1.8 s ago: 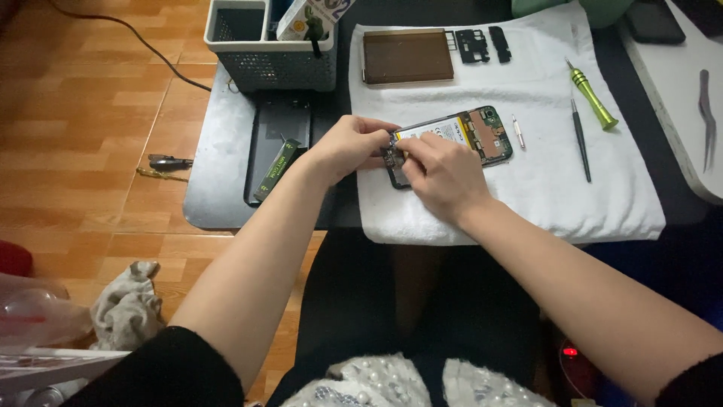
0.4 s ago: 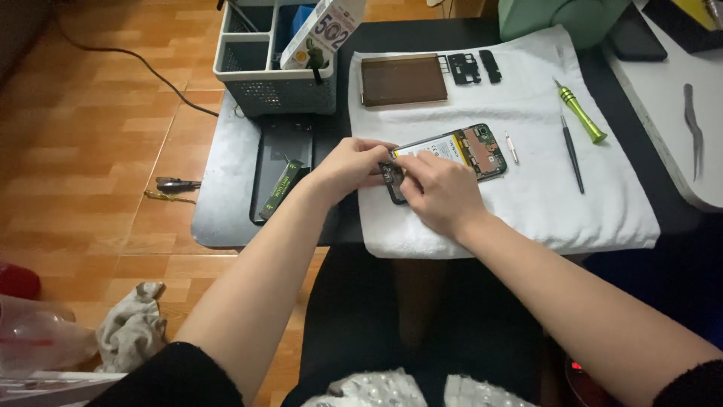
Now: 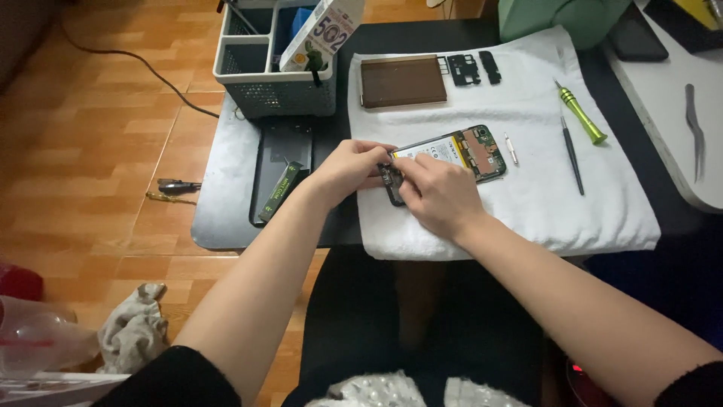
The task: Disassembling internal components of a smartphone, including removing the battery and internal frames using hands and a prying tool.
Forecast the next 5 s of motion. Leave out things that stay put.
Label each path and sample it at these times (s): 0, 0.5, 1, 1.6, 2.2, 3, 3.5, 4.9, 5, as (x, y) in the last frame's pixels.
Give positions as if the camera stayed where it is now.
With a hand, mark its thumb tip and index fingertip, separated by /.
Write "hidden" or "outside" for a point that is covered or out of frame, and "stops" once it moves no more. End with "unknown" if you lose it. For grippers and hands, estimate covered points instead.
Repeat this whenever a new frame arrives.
left hand: (398, 159)/(400, 150) (402, 158)/(400, 151) (403, 157)/(401, 150) (392, 153)/(395, 144) (380, 155)/(387, 129) (388, 171)/(382, 139) (388, 184)/(383, 139) (384, 182)/(389, 143) (384, 181)/(389, 143)
right hand: (407, 178)/(396, 167) (406, 176)/(403, 175) (406, 173)/(404, 179) (470, 161)/(459, 133) (494, 207)/(496, 197) (467, 198)/(467, 180) (467, 195)/(468, 189) (396, 188)/(397, 184) (395, 187)/(395, 183)

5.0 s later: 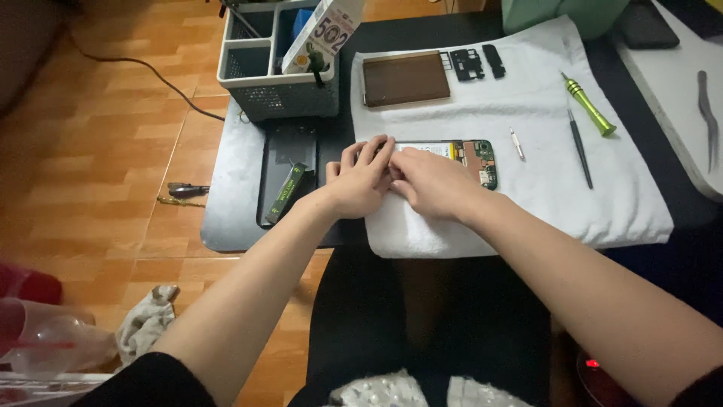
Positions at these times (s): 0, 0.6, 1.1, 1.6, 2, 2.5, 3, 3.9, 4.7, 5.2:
left hand: (387, 180)/(391, 142) (386, 181)/(391, 143) (386, 182)/(391, 144) (386, 181)/(391, 143) (387, 179)/(390, 142) (389, 182)/(391, 144) (387, 181)/(389, 143) (387, 181)/(389, 144) (401, 185)/(391, 143) (400, 189)/(395, 140)
right hand: (398, 186)/(399, 182) (397, 187)/(397, 173) (403, 186)/(413, 179) (434, 184)/(441, 178) (442, 190)/(444, 186) (402, 193)/(406, 184) (401, 189)/(406, 188) (408, 193)/(412, 197) (431, 194)/(430, 195) (474, 196)/(472, 195)

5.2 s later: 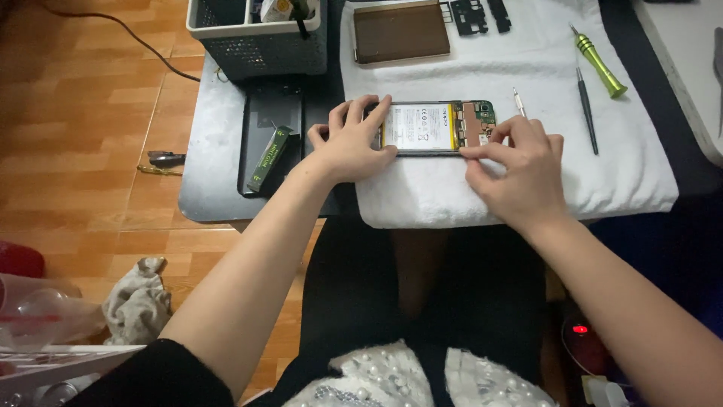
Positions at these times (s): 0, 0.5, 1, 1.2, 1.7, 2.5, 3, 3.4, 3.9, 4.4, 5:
narrow black plastic speaker module: (499, 14) (499, 14) (499, 14) (499, 14) (499, 14) (499, 14) (499, 14) (499, 14) (499, 14) (496, 5) (522, 19)
left hand: (393, 153)/(388, 99) (394, 151)/(390, 101) (431, 147)/(428, 100) (459, 144)/(454, 100) (468, 142)/(458, 106) (466, 141)/(469, 106) (471, 138)/(481, 108) (474, 136)/(475, 106) (477, 127)/(470, 96) stops
right hand: (472, 161)/(470, 160) (516, 148)/(508, 130) (492, 152)/(497, 152) (491, 149)/(496, 147) (494, 154)/(488, 149) (483, 144)/(493, 135) (477, 150)/(498, 119) (476, 150)/(492, 135) (482, 117)/(492, 94) (491, 36)/(488, 21) (545, 17)/(535, 10)

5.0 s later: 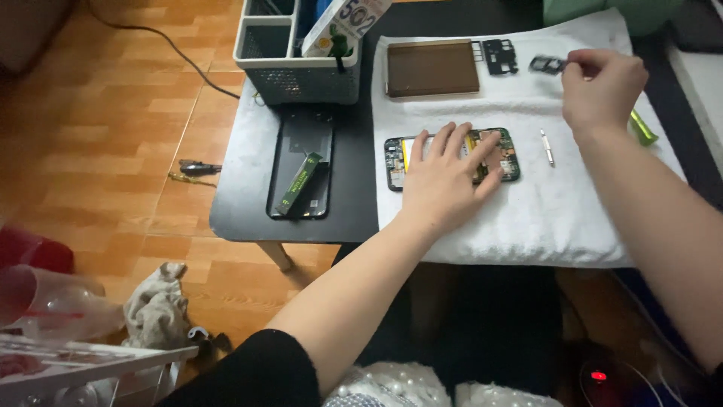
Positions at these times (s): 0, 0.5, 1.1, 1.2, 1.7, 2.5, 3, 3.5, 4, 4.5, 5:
narrow black plastic speaker module: (552, 66) (544, 130) (520, 169) (513, 171) (558, 170) (396, 165) (396, 160) (394, 161) (392, 165) (397, 167) (397, 168)
left hand: (498, 169)/(497, 136) (501, 167)/(482, 113) (496, 171)/(484, 131) (498, 173)/(483, 129) (475, 138)/(472, 97) (375, 188)/(374, 136) (384, 190)/(380, 142) (385, 174)/(381, 130) (391, 177)/(377, 132) (392, 179)/(392, 143) (395, 179)/(394, 146)
right hand: (576, 65)/(566, 58) (553, 148)/(566, 126) (526, 169)/(535, 152) (522, 172)/(524, 160) (565, 173)/(589, 144) (402, 160)/(400, 137) (396, 153)/(394, 131) (397, 151)/(394, 129) (397, 163)/(400, 134) (401, 180)/(402, 162) (420, 193)/(425, 183)

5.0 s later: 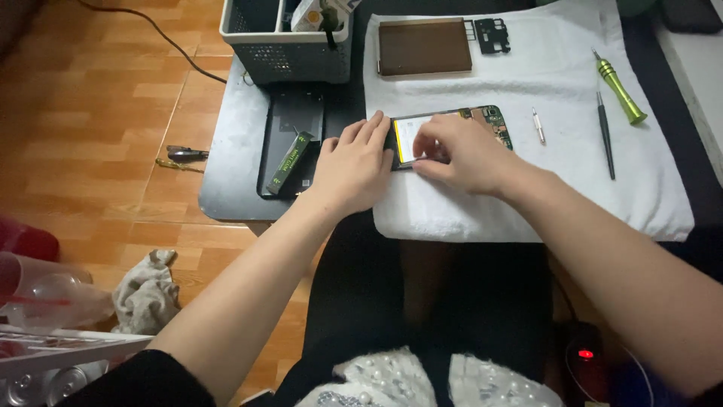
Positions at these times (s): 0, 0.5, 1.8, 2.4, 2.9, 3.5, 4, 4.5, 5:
left hand: (389, 155)/(388, 122) (392, 153)/(385, 123) (391, 153)/(384, 120) (379, 153)/(385, 119) (397, 154)/(390, 116) (403, 143)/(385, 113) stops

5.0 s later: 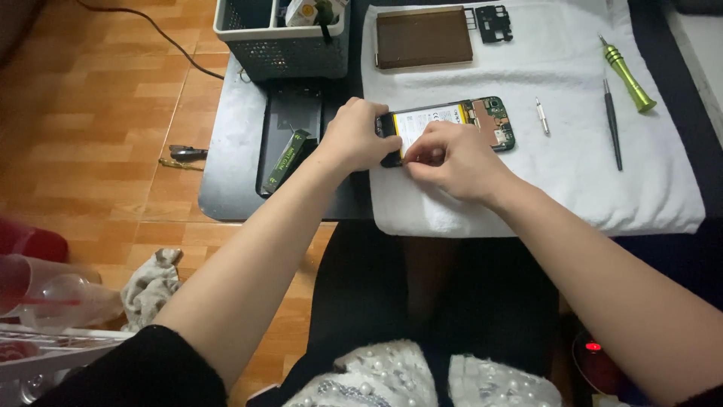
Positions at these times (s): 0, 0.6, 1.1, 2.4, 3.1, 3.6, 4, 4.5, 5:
left hand: (397, 141)/(381, 109) (399, 144)/(383, 109) (386, 149)/(390, 121) (415, 153)/(397, 121) (391, 153)/(391, 114) (396, 160)/(392, 113) (395, 165)/(394, 118) (394, 157)/(393, 116) (399, 158)/(394, 118)
right hand: (408, 167)/(408, 163) (409, 168)/(407, 166) (415, 161)/(413, 158) (500, 154)/(506, 151) (499, 159)/(504, 152) (504, 139)/(506, 144) (478, 152)/(489, 127) (406, 167)/(406, 164) (407, 168)/(407, 171)

